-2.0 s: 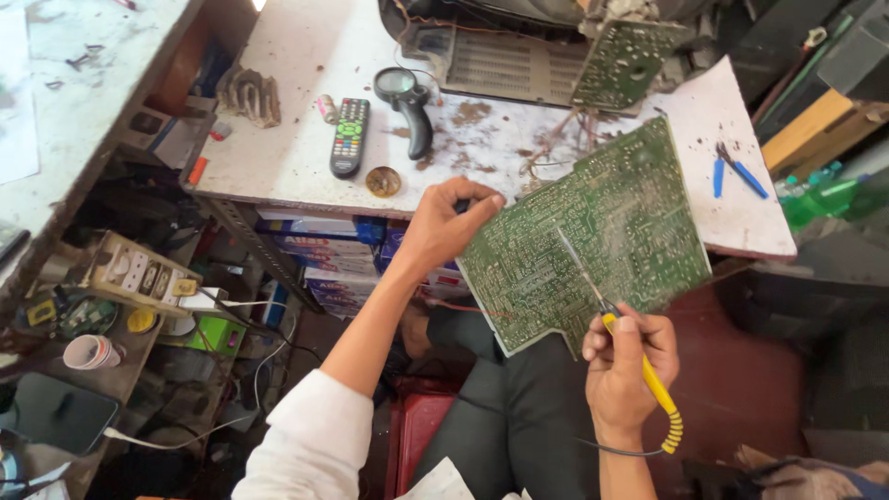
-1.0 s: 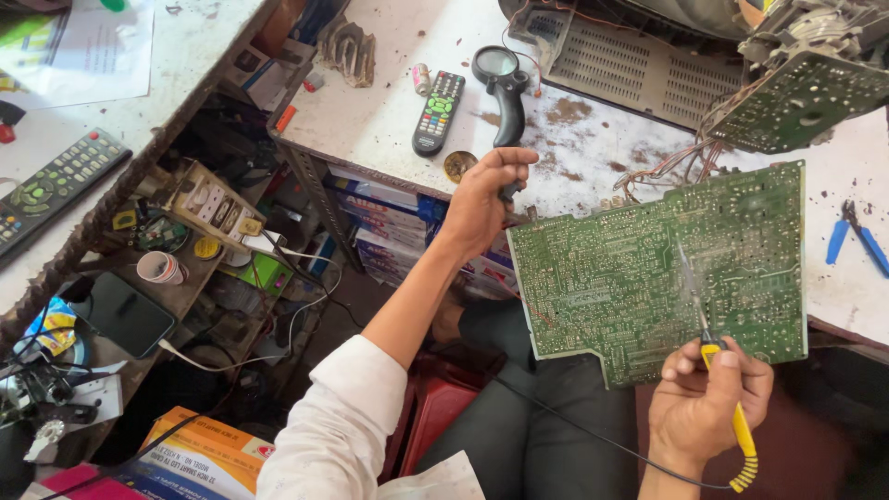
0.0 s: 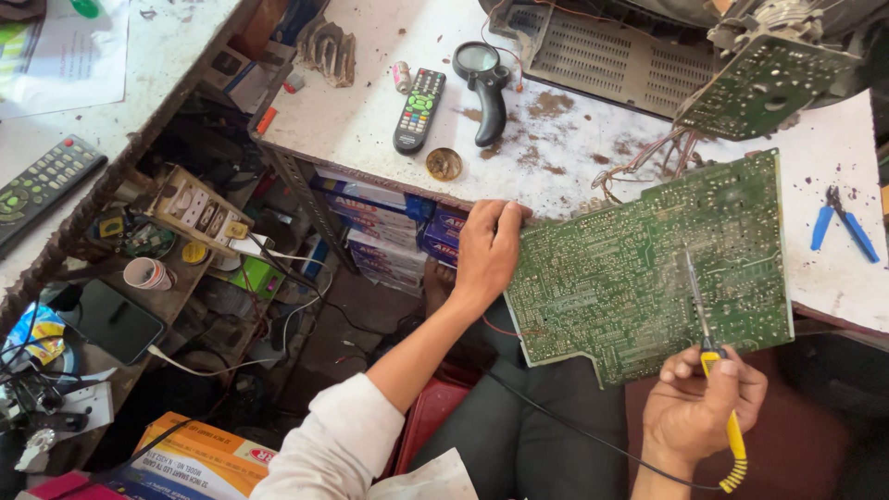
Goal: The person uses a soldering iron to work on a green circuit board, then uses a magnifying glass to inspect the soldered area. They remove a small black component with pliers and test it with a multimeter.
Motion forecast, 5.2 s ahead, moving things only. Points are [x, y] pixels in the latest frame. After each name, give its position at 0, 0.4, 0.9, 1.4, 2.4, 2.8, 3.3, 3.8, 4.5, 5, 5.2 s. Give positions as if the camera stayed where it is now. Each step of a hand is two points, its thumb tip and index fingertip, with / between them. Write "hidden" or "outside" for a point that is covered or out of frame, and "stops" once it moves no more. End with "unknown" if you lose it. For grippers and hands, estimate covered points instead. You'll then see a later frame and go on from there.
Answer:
yellow soldering iron: [715, 369] [707, 371] [773, 440] [536, 225] [764, 355] [722, 343] [684, 317] [676, 318] [652, 341] stops
black magnifying glass: [486, 82] [486, 82] [486, 82] [486, 82] [496, 82] [549, 230] [586, 274] stops
left hand: [512, 209]/[522, 215] [515, 249]/[513, 221] [517, 223]/[495, 186] [409, 107]/[406, 91] [525, 88]/[486, 86] [553, 284]/[525, 213] [583, 303]/[573, 275] stops
right hand: [730, 365]/[726, 362] [726, 369]/[713, 366] [818, 437]/[786, 446] [520, 203]/[516, 211] [792, 360]/[758, 349] [725, 329]/[717, 339] [689, 296]/[680, 301] [680, 293]/[668, 304] [645, 317]/[648, 317] [636, 316]/[641, 314] [636, 316]/[641, 314]

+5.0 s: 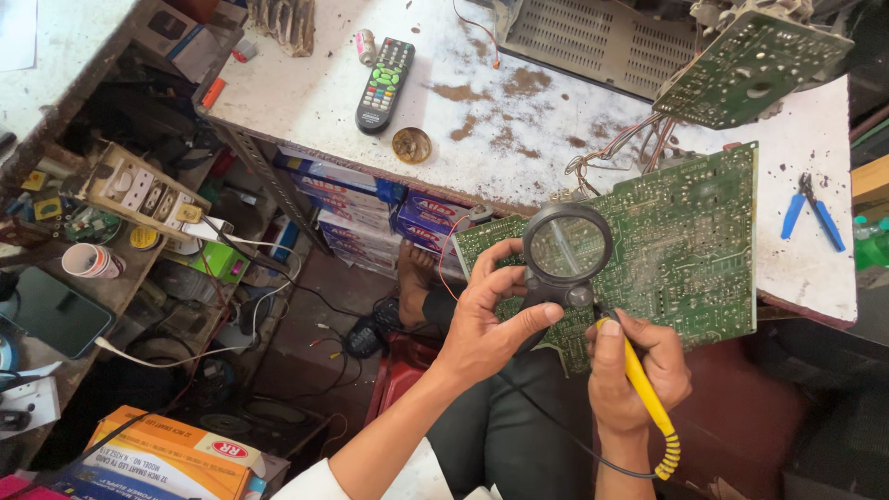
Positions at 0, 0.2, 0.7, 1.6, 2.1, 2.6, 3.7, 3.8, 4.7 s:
yellow soldering iron: [622, 347] [621, 347] [632, 342] [749, 354] [793, 362] [679, 303] [740, 331] [765, 333] [676, 359]
right hand: [612, 322]/[617, 320] [612, 322]/[617, 320] [631, 317]/[630, 319] [771, 340]/[745, 358] [812, 351]/[787, 368] [680, 279]/[676, 297] [752, 310]/[738, 322] [791, 319]/[766, 337] [677, 335]/[676, 337]

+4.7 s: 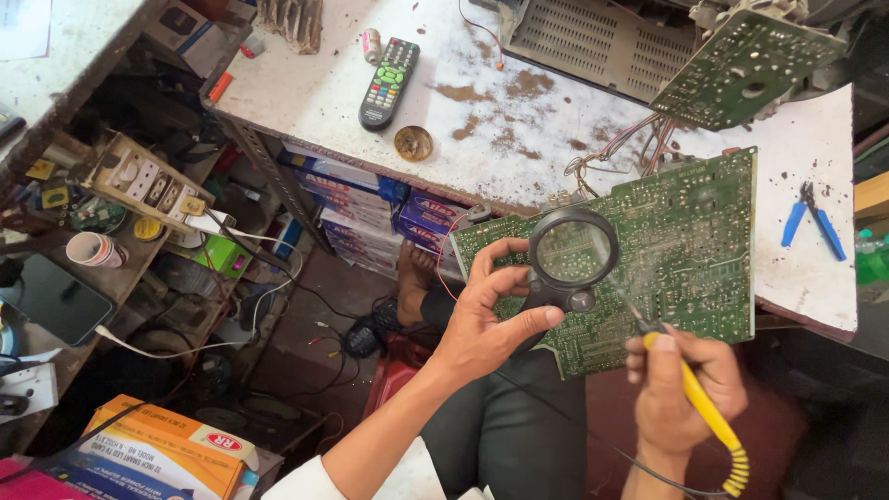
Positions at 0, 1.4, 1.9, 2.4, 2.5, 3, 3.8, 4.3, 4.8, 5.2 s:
large green circuit board: [618, 264] [618, 264] [618, 264] [618, 264] [618, 264] [618, 264] [638, 267] [633, 267] [631, 261] [626, 256]
yellow soldering iron: [670, 361] [694, 335] [793, 361] [747, 350] [719, 345] [735, 363] [692, 347] [728, 345] [681, 243] [675, 237]
black magnifying glass: [564, 289] [565, 290] [572, 287] [577, 286] [575, 287] [479, 120] [501, 116] stops
left hand: [556, 317]/[551, 282] [552, 317]/[549, 283] [561, 317]/[552, 280] [568, 316]/[557, 281] [569, 315]/[560, 280] [509, 119]/[476, 125] [595, 207]/[612, 212] [590, 205]/[613, 208] stops
right hand: [671, 337]/[671, 339] [695, 305]/[690, 318] [810, 351]/[790, 362] [763, 340]/[752, 344] [727, 326]/[719, 330] [749, 341]/[739, 345] [701, 326]/[693, 334] [744, 344]/[743, 326] [616, 219]/[667, 218] [606, 214]/[660, 214]

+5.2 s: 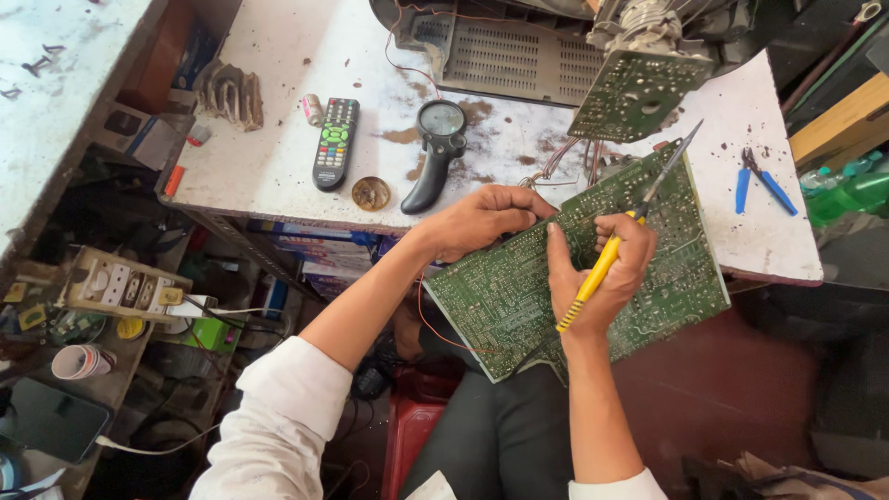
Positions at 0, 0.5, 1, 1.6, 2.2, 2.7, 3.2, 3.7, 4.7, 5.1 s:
yellow soldering iron: [618, 239] [607, 237] [594, 241] [589, 243] [581, 243] [579, 244] [578, 243] [623, 295] [198, 162] [203, 153]
left hand: [532, 222]/[554, 219] [536, 223]/[556, 219] [536, 221]/[553, 218] [536, 222]/[553, 219] [537, 222]/[553, 218] [533, 224]/[552, 218] [531, 221]/[551, 215] [536, 220]/[553, 220] [190, 186]/[186, 184] [203, 180]/[160, 160]
right hand: [552, 228]/[599, 221] [551, 229]/[587, 223] [551, 228]/[575, 225] [548, 231]/[570, 232] [546, 228]/[562, 227] [547, 228]/[561, 227] [546, 228]/[559, 225] [609, 279]/[605, 266] [402, 353]/[396, 328] [459, 368]/[453, 354]

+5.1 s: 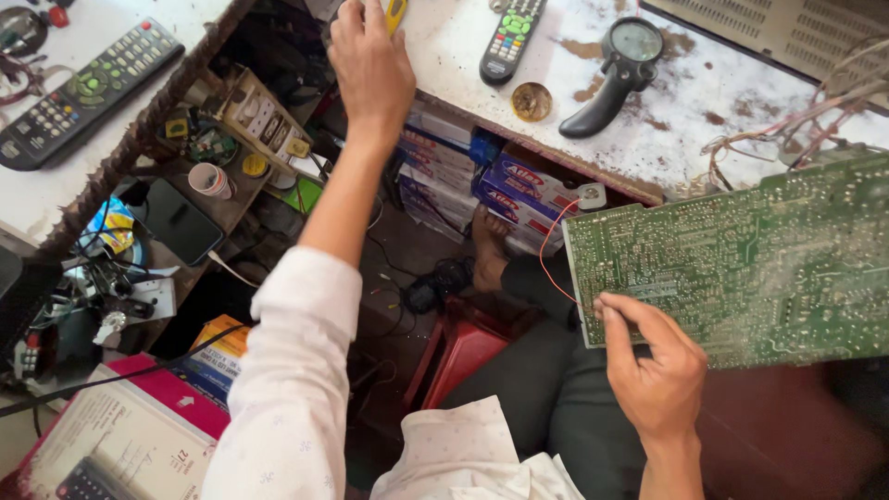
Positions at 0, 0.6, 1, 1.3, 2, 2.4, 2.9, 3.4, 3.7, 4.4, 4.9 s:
large green circuit board: [750, 267] [750, 267] [750, 267] [750, 267] [750, 267] [750, 267] [750, 267] [750, 267] [750, 267] [750, 267] [786, 260]
metal tweezers: hidden hidden [571, 196] [571, 196] [562, 223] [557, 236] [604, 259] [695, 303] [810, 305] [733, 297] [758, 270]
small drawer with purple box front: [528, 192] [544, 202] [548, 205] [547, 199] [529, 214] [529, 214] [544, 197] [557, 180] stops
left hand: [399, 36]/outside [573, 170]/[579, 158] [535, 214]/[539, 214] [526, 217]/[526, 198] [561, 210]/[566, 208] [549, 240]/[555, 215] [560, 199]/[551, 206] [648, 316]/[675, 260] [733, 232]/[759, 199] [682, 217]/[691, 191] [685, 219]/[677, 198]
right hand: [611, 310]/[610, 294] [639, 356]/[641, 340] [565, 356]/[565, 345] [509, 357]/[511, 340] [502, 374]/[503, 362] [545, 395]/[546, 384] outside [668, 307]/[670, 269] [848, 289]/[811, 274] [741, 278]/[727, 260] [728, 251]/[738, 240]

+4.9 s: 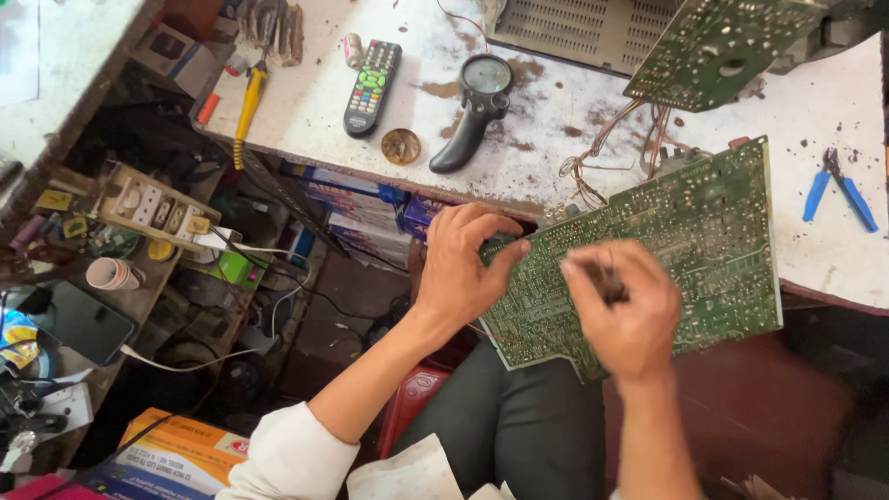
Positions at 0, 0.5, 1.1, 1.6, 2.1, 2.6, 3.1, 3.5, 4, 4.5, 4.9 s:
large green circuit board: [632, 260] [626, 262] [620, 261] [624, 260] [633, 259] [644, 258] [652, 255] [659, 259] [665, 260] [662, 262] [638, 259]
metal tweezers: [600, 278] [549, 219] [535, 215] [516, 210] [607, 226] [605, 312] [603, 316] [602, 313] [606, 300] [631, 286] [633, 276]
left hand: [525, 242]/[515, 224] [523, 242]/[517, 229] [523, 242]/[515, 236] [523, 244]/[515, 239] [522, 243]/[517, 237] [527, 244]/[521, 240] [532, 244]/[524, 243] [535, 245]/[524, 243] [538, 244]/[524, 245] [540, 245]/[525, 248] [529, 242]/[515, 220]
right hand: [571, 264]/[578, 253] [546, 236]/[543, 220] [541, 238]/[538, 219] [540, 233]/[539, 224] [578, 238]/[579, 232] [573, 307]/[569, 299] [571, 310]/[566, 304] [572, 308]/[567, 302] [595, 296]/[587, 278] [615, 283]/[609, 265] [629, 284]/[616, 264]

